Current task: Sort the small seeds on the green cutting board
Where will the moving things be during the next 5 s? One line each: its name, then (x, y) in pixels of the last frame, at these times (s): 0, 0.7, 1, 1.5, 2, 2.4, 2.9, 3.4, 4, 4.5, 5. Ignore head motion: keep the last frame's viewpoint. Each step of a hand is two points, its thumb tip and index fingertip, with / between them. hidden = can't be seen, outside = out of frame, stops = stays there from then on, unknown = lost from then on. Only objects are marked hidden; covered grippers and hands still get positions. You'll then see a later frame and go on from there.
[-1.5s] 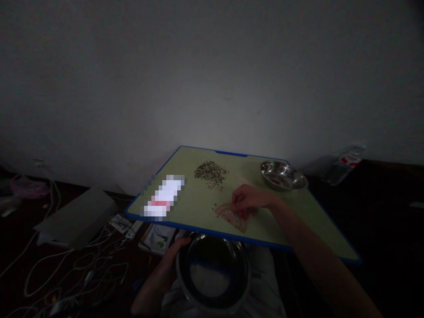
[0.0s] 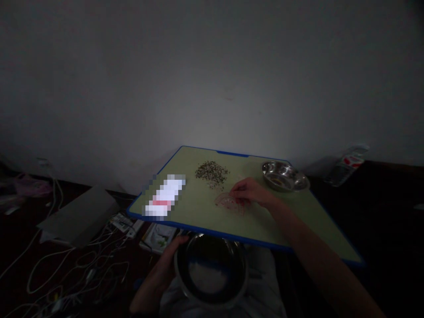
clear pink plastic protractor: (230, 201) (226, 208) (228, 209) (232, 211) (230, 210) (229, 210) (228, 212) (220, 222) (216, 223) (200, 205) (204, 206)
right hand: (229, 195)/(230, 199) (226, 201)/(227, 204) (227, 202)/(228, 205) (232, 204)/(233, 207) (230, 204)/(231, 207) (229, 203)/(230, 206) (227, 205)/(227, 208) (220, 215)/(220, 218) (217, 216)/(218, 219) (205, 217)/(201, 209) (202, 220)/(199, 209)

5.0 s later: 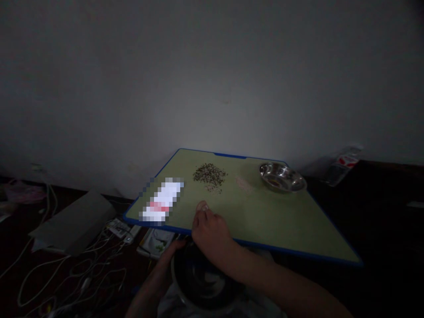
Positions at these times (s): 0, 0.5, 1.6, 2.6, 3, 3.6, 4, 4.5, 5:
clear pink plastic protractor: (202, 209) (236, 198) (248, 193) (217, 181) (228, 183) (230, 189) (231, 188) (231, 189) (225, 188)
left hand: (186, 241)/(190, 243) (187, 242)/(193, 246) (185, 236)/(191, 232) (190, 243)/(194, 246) stops
right hand: (200, 224)/(197, 212) (243, 209)/(234, 198) (254, 187)/(248, 189) (221, 177)/(219, 178) (231, 179)/(230, 181) (234, 184)/(233, 189) (235, 183)/(234, 187) (233, 184)/(232, 186) (229, 185)/(229, 189)

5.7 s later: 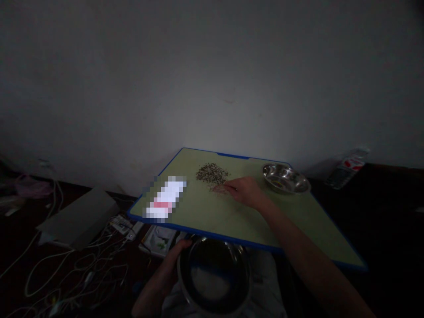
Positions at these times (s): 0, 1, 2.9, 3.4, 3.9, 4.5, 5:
clear pink plastic protractor: (222, 189) (218, 191) (246, 195) (246, 187) (237, 197) (248, 189) (231, 182)
right hand: (226, 188)/(228, 191) (221, 191)/(221, 192) (249, 191)/(251, 198) (250, 183)/(250, 189) (240, 194)/(242, 202) (251, 185)/(252, 193) (235, 178)/(234, 180)

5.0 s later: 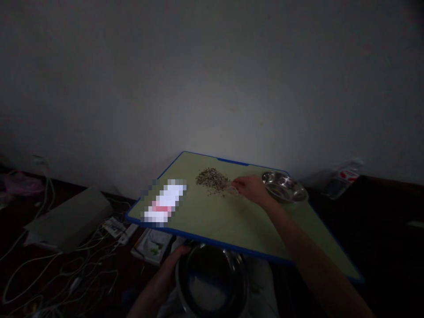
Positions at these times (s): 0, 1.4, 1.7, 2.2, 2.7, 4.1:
clear pink plastic protractor: (231, 188) (227, 192) (225, 195) (225, 197) (225, 198) (222, 206)
right hand: (234, 184)/(234, 186) (230, 188)/(229, 190) (229, 191)/(229, 194) (229, 193)/(229, 198) (229, 194)/(229, 199) (226, 199)/(224, 203)

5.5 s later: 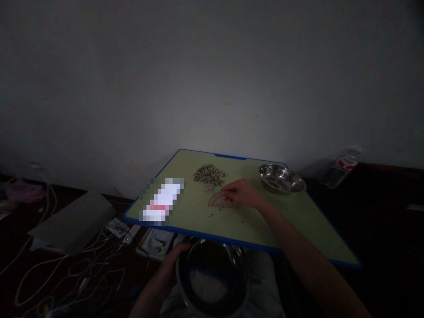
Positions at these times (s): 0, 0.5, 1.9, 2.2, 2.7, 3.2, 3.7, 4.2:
clear pink plastic protractor: (220, 201) (219, 204) (220, 208) (220, 208) (223, 211) (259, 213) (252, 225) (247, 218)
right hand: (223, 194)/(224, 200) (223, 197)/(221, 201) (221, 201)/(221, 206) (221, 200)/(221, 206) (222, 204)/(221, 208) (261, 205)/(261, 214) (257, 218)/(254, 224) (250, 210)/(251, 220)

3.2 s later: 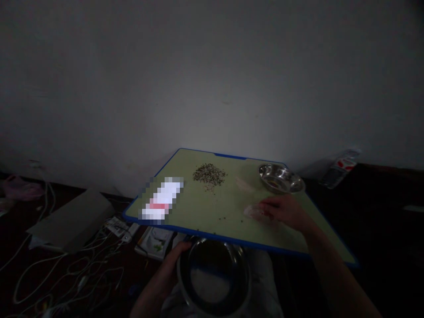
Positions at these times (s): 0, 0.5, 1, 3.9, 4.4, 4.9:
clear pink plastic protractor: (258, 213) (251, 225) (247, 217) (211, 222) (205, 208) (222, 207)
deep stainless steel bowl: (215, 275) (217, 276) (215, 276) (202, 269) (202, 270) (205, 273)
left hand: (191, 243)/(196, 248) (193, 242)/(195, 249) (192, 242)/(196, 248) (179, 241)/(182, 241) (182, 239)/(186, 240) (182, 240)/(186, 242)
right hand: (260, 205)/(261, 214) (256, 218)/(253, 223) (250, 209)/(250, 219) (218, 234)/(211, 227) (209, 222)/(203, 210) (231, 221)/(222, 209)

